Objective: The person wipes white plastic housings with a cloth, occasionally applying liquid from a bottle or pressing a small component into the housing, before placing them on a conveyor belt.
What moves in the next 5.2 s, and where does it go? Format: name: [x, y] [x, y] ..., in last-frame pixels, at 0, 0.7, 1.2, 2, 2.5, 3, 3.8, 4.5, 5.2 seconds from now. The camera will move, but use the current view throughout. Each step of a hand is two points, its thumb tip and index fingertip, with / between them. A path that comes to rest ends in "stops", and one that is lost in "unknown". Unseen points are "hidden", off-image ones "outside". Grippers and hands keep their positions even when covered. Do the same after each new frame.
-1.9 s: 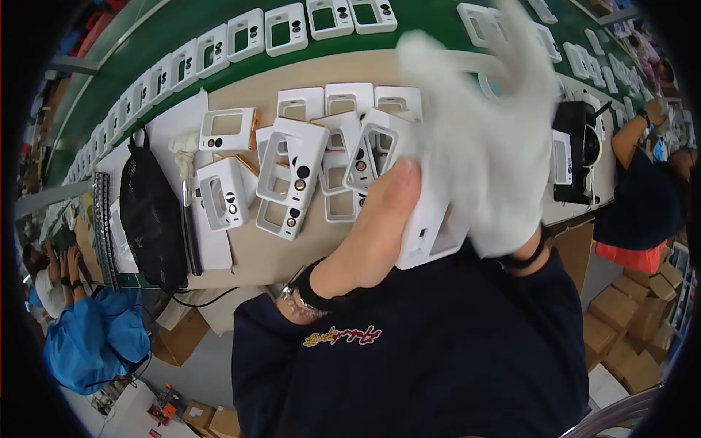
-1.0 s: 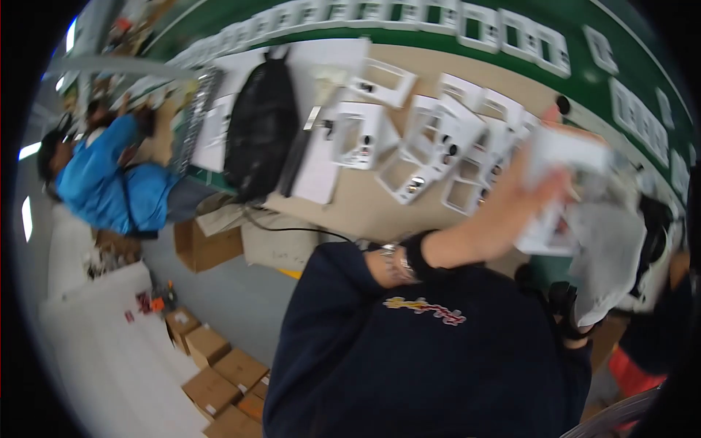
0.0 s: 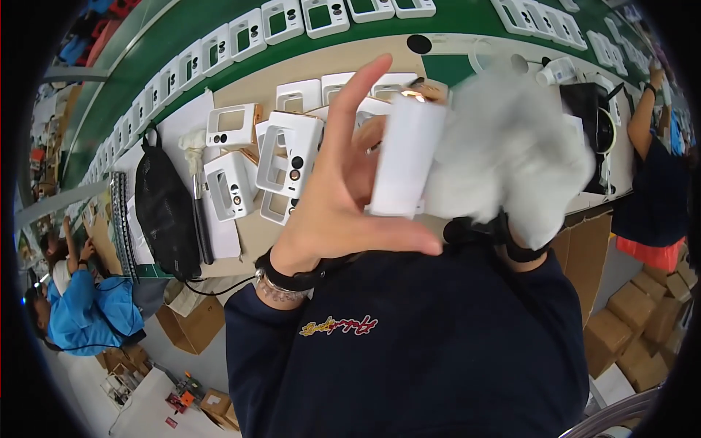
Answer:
white wiping cloth: [504, 148] [449, 186] [562, 220] [558, 197] [426, 198] [422, 208] [278, 147] [365, 205] [379, 228]
white plastic housing: [407, 153] [355, 138] outside outside stops
white plastic housing: [283, 20] [283, 20] [283, 20] outside [383, 237] [306, 236] [202, 153] [250, 166] [215, 203]
left hand: [434, 252]/[374, 61] [352, 129]/[387, 102] outside outside [404, 248]/[303, 74] [351, 232]/[246, 106] [248, 134]/[229, 104] [236, 154]/[267, 120] [233, 191]/[247, 114]
right hand: [503, 129]/[519, 71] [488, 181]/[482, 142] [533, 228]/[538, 222] [533, 209]/[543, 201] [389, 283]/[361, 177] [401, 249]/[369, 155] [330, 223]/[314, 159] [354, 228]/[338, 206] [341, 190]/[351, 140]

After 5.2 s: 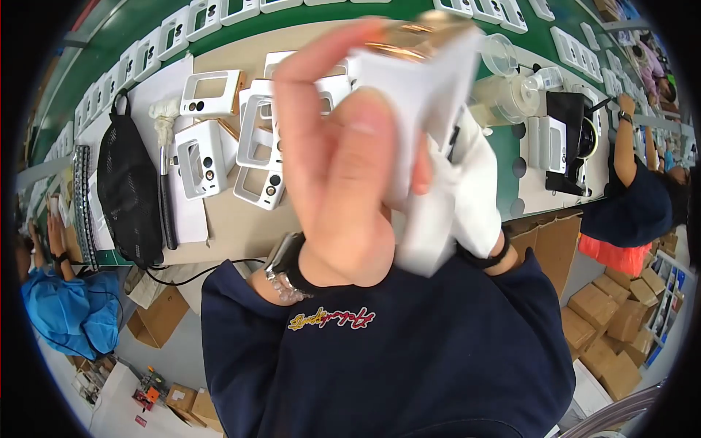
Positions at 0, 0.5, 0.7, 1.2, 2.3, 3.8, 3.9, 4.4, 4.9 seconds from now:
white wiping cloth: [444, 203] [485, 184] [468, 178] [514, 156] [561, 218] [418, 153] [397, 189] [440, 177] [488, 212]
white plastic housing: [416, 104] [390, 141] [394, 140] [452, 185] outside hidden hidden hidden hidden
white plastic housing: [239, 8] [239, 8] [239, 8] [239, 8] outside [283, 192] [285, 176] [314, 215] [306, 171]
left hand: [361, 112]/[390, 26] [404, 142]/[402, 90] [395, 122]/[377, 81] [467, 245]/[473, 148] outside [286, 186]/[221, 64] [264, 176]/[210, 67] [304, 179]/[296, 63] [281, 147]/[296, 81]
right hand: [411, 156]/[416, 107] [450, 174]/[446, 129] [437, 151]/[462, 79] [522, 105]/[478, 72] [585, 232]/[553, 198] [420, 153]/[410, 109] [418, 152]/[415, 103] [383, 179]/[370, 87] [446, 187]/[502, 123]

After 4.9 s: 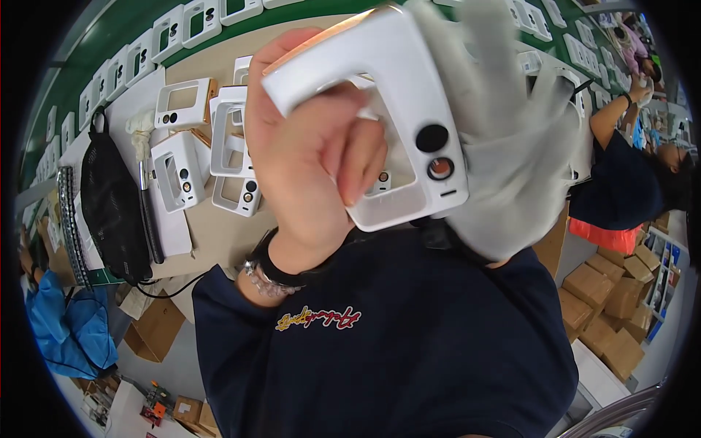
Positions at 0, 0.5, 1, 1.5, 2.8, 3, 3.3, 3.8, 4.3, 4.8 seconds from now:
white wiping cloth: [509, 164] [454, 133] [455, 209] [454, 202] [489, 221] [485, 226] [476, 228] [473, 225] [467, 212] [491, 134]
white plastic housing: [372, 118] [387, 77] [374, 109] [372, 101] [444, 174] [442, 175] [439, 171] [416, 182] [442, 150] [363, 87]
left hand: [339, 102]/[355, 46] [397, 100]/[382, 66] [406, 165]/outside [387, 127]/[348, 10] [427, 195]/[419, 168] [425, 194]/[416, 168] [425, 186]/[417, 155] [428, 166]/[419, 71] [385, 103]/[360, 5] [317, 176]/[328, 184]
right hand: [471, 146]/[514, 91] [440, 91]/[455, 53] [507, 106]/[417, 55] [417, 150]/[407, 90] [492, 173]/[464, 109] [494, 211]/[477, 92] [486, 198]/[471, 90] [470, 218]/[469, 103] [523, 158]/[481, 94] [502, 117]/[481, 69]

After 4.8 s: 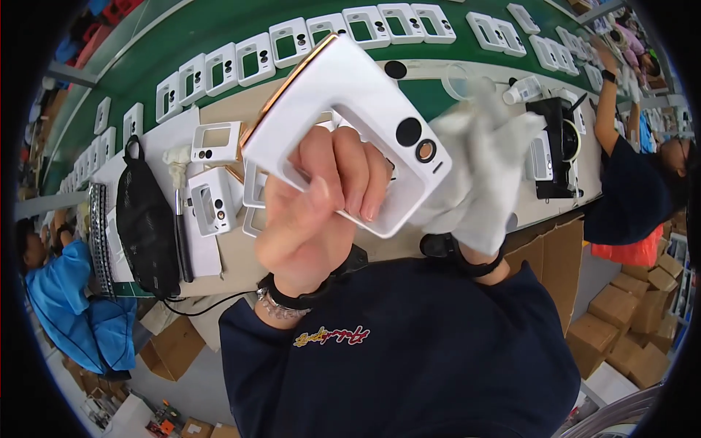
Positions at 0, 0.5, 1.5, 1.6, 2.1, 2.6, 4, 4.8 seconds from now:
white wiping cloth: [471, 159] [432, 191] [417, 139] [488, 217] [541, 290] [515, 297] [461, 131] [395, 151]
white plastic housing: [348, 137] [419, 133] [399, 132] [292, 1] outside outside outside hidden
white plastic housing: [255, 59] [255, 59] [255, 59] [255, 59] [255, 59] [304, 24] [292, 200] [256, 182]
left hand: [326, 191]/[337, 201] [396, 211]/[380, 193] [294, 48]/[359, 102] outside outside [285, 24]/[283, 6] [248, 197]/[237, 127] [188, 171]/[229, 136]
right hand: [476, 144]/[460, 105] [420, 148]/[439, 97] [424, 151]/[430, 80] [450, 179]/[439, 136] [571, 302]/[585, 296] [468, 308]/[470, 283] [468, 152]/[453, 115] [395, 137]/[401, 82]

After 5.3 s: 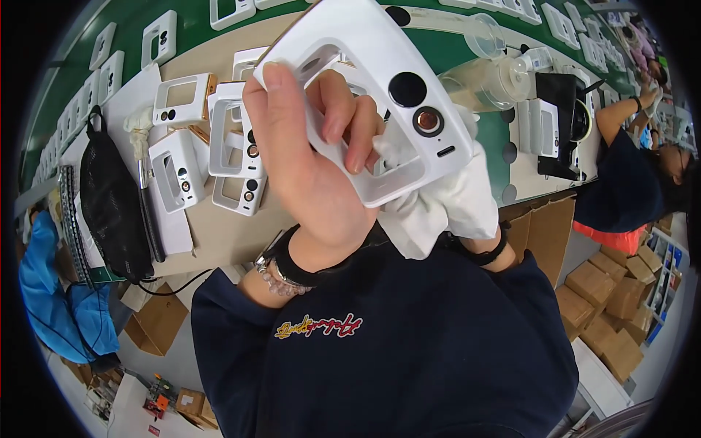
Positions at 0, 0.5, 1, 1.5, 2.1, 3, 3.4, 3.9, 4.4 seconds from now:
white wiping cloth: [438, 197] [519, 203] [508, 131] [556, 128] [558, 85] [532, 92] [534, 85] [466, 230] [483, 263]
white plastic housing: [367, 101] [353, 115] [379, 155] [432, 174] [435, 172] [419, 159] [427, 200] [407, 253] [407, 269]
left hand: [273, 77]/[313, 65] [298, 69]/[395, 45] [335, 112]/[398, 84] [432, 162]/[400, 60] [461, 165]/[411, 38] [440, 154]/[419, 70] [444, 192]/[448, 123] [427, 256]/[447, 213] [410, 274]/[437, 231]
right hand: [395, 185]/[398, 124] [448, 221]/[417, 192] [455, 138]/[467, 74] [450, 167]/[457, 88] [568, 82]/[571, 56] [518, 109]/[515, 84] [523, 99]/[528, 93] [459, 263]/[441, 221] [458, 287]/[459, 271]

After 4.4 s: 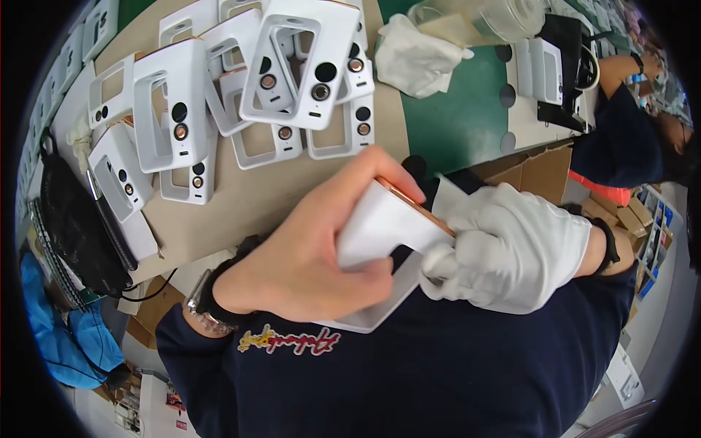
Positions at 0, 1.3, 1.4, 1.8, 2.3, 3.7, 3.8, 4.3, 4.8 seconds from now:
white wiping cloth: [482, 241] [564, 33] [568, 33] [568, 60] [505, 233] [511, 237] [509, 224] [508, 191] [394, 164]
white plastic housing: [386, 250] [356, 267] [351, 263] [277, 219] hidden hidden hidden hidden hidden
left hand: [387, 267]/[419, 206] [355, 274]/[388, 186] [341, 257]/[379, 165] [283, 153]/[322, 137] [134, 93]/[217, 125] unknown
right hand: [451, 270]/[452, 254] [551, 1]/outside [555, 6]/outside [541, 30]/[532, 6] [408, 190]/[374, 131] [490, 285]/[456, 245] [485, 273]/[459, 236] [506, 248]/[463, 201] unknown

